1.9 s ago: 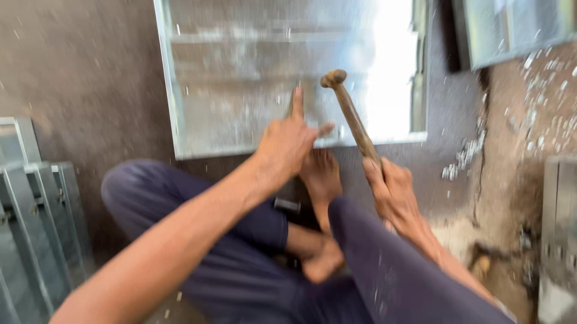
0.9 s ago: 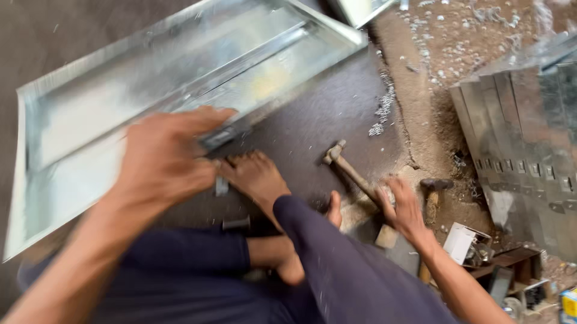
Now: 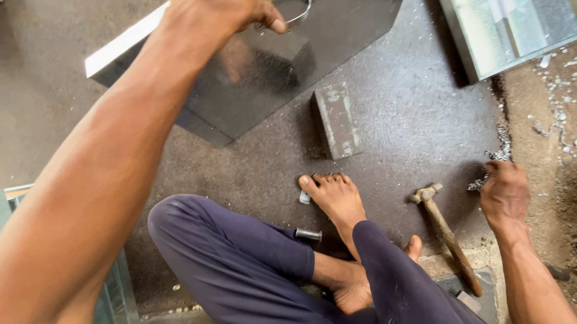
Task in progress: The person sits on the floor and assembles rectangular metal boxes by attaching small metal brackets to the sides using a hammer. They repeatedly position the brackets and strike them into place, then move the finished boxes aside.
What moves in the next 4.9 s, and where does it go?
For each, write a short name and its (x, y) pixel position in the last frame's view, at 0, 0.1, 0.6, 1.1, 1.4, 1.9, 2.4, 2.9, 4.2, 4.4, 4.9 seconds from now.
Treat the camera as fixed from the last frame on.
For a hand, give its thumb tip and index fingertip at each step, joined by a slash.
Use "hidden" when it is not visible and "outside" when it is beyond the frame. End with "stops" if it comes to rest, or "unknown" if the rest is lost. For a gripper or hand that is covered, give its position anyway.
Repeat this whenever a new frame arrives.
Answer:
wooden-handled hammer: (446, 236) (446, 236) (446, 236) (446, 236) (446, 236) (446, 236) (446, 236) (446, 236) (368, 190) (404, 223) (369, 197)
galvanized metal box lid: (261, 54) (259, 54) (256, 57) (267, 60) (275, 62) (279, 59) (309, 53) (357, 121) (357, 101) (347, 118) (352, 112)
left hand: (266, 21)/(255, 19) (273, 25)/(262, 24) (279, 33)/(271, 34) unknown
right hand: (490, 165)/(490, 167) (490, 154)/(486, 156) (280, 92)/(278, 83) (268, 198)/(262, 187) (261, 172)/(260, 168) (290, 78)/(302, 64) (303, 89)/(313, 78) (370, 182)/(367, 178) (393, 213)/(393, 224) (410, 207)/(411, 219) (403, 221)/(414, 226)

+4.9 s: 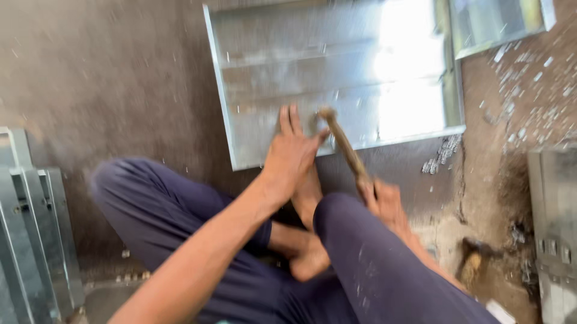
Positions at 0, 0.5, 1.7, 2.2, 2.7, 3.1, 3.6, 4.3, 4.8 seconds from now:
wooden-handled hammer: (350, 155) (417, 208) (389, 208) stops
galvanized metal box lid: (334, 76) (282, 64) (254, 66) stops
small metal bracket plate: (285, 161) (285, 161) (274, 160) (306, 158) (308, 161) (311, 158) (321, 162) (311, 122) hidden
left hand: (303, 133)/(329, 114) (234, 121)/(256, 100) (274, 168)/(269, 151) (300, 159)/(302, 150) (308, 171)/(302, 153) (309, 169)/(305, 151) (308, 165)/(310, 155) (284, 149)/(290, 128) (265, 132)/(272, 122)
right hand: (372, 187)/(380, 192) (432, 214)/(435, 208) (383, 163)/(382, 162) (315, 167)/(317, 161) (318, 166)/(318, 159) (316, 170)/(314, 160) (325, 161)/(332, 147) (388, 126)/(389, 120) (387, 109)/(387, 103)

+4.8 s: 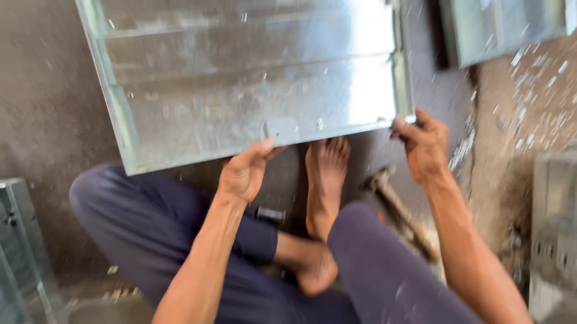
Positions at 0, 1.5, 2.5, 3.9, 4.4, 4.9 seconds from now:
wooden-handled hammer: (403, 214) (472, 205) (355, 172) (406, 227) stops
galvanized metal box lid: (252, 67) (265, 73) (267, 73) outside outside outside
galvanized metal box lid with paper label: (509, 27) (509, 27) (509, 27) (509, 27) (509, 27) outside
left hand: (265, 139)/(272, 126) (270, 142)/(264, 122) (271, 140)/(270, 127) (506, 229)/(525, 188) (335, 188)/(337, 171) (243, 184)/(245, 170)
right hand: (398, 114)/(398, 108) (359, 186)/(364, 197) (373, 201)/(376, 206) outside (454, 145)/(457, 155) (502, 31)/(501, 40)

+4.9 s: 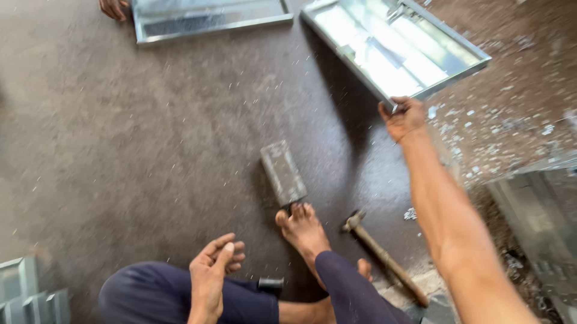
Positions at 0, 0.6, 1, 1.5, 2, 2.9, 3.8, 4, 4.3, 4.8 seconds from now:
galvanized metal box lid with paper label: (395, 47) (300, 139) (263, 144) (255, 147) (255, 147) (255, 147) (255, 147) (262, 144) (263, 143) (267, 144)
curved metal handle: hidden (284, 101) (284, 101) (225, 178) (251, 234) (291, 238) (303, 242) (303, 239) (307, 235) (309, 233)
left hand: (231, 246)/(233, 236) (257, 119)/(255, 83) (225, 127)/(226, 107) (228, 194)/(227, 191) (253, 254)/(251, 243) (293, 256)/(293, 249) (173, 198)/(173, 183) (171, 202)/(169, 181) (178, 208)/(181, 192) (174, 204)/(176, 183)
right hand: (399, 98)/(403, 103) (398, 221)/(390, 218) (378, 195)/(376, 186) (408, 187)/(413, 176) (425, 196)/(424, 197) (306, 231)/(303, 221) (327, 230)/(326, 225) (328, 230)/(327, 225) (332, 228)/(332, 223) (335, 228)/(335, 223)

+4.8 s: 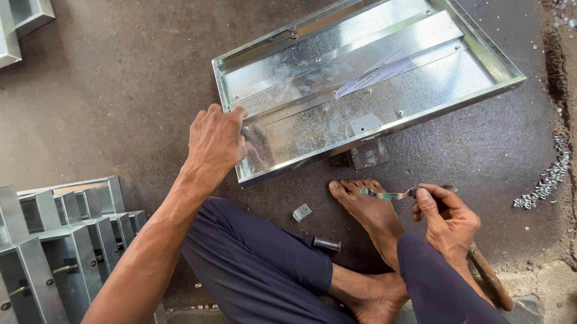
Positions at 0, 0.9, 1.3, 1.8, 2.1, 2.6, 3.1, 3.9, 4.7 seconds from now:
galvanized metal box lid with paper label: (353, 79) (356, 89) (351, 85) (348, 79) (360, 57) (307, 23) (370, 54) (353, 15) outside
curved metal handle: (387, 195) (391, 193) (392, 193) (380, 186) (366, 137) (335, 27) (338, 39) (343, 54) (346, 41)
left hand: (239, 139)/(242, 117) (253, 150)/(265, 132) (259, 132)/(267, 119) (361, 152)/(354, 121) (314, 82)/(325, 53) (308, 22)/outside (333, 70)/(339, 64) (320, 26)/outside outside
right hand: (420, 194)/(420, 188) (423, 191)/(424, 185) (424, 191)/(424, 185) (409, 189)/(409, 180) (396, 130)/(398, 126) outside (384, 75)/(386, 73) (376, 36)/(383, 33) (369, 24)/(377, 17)

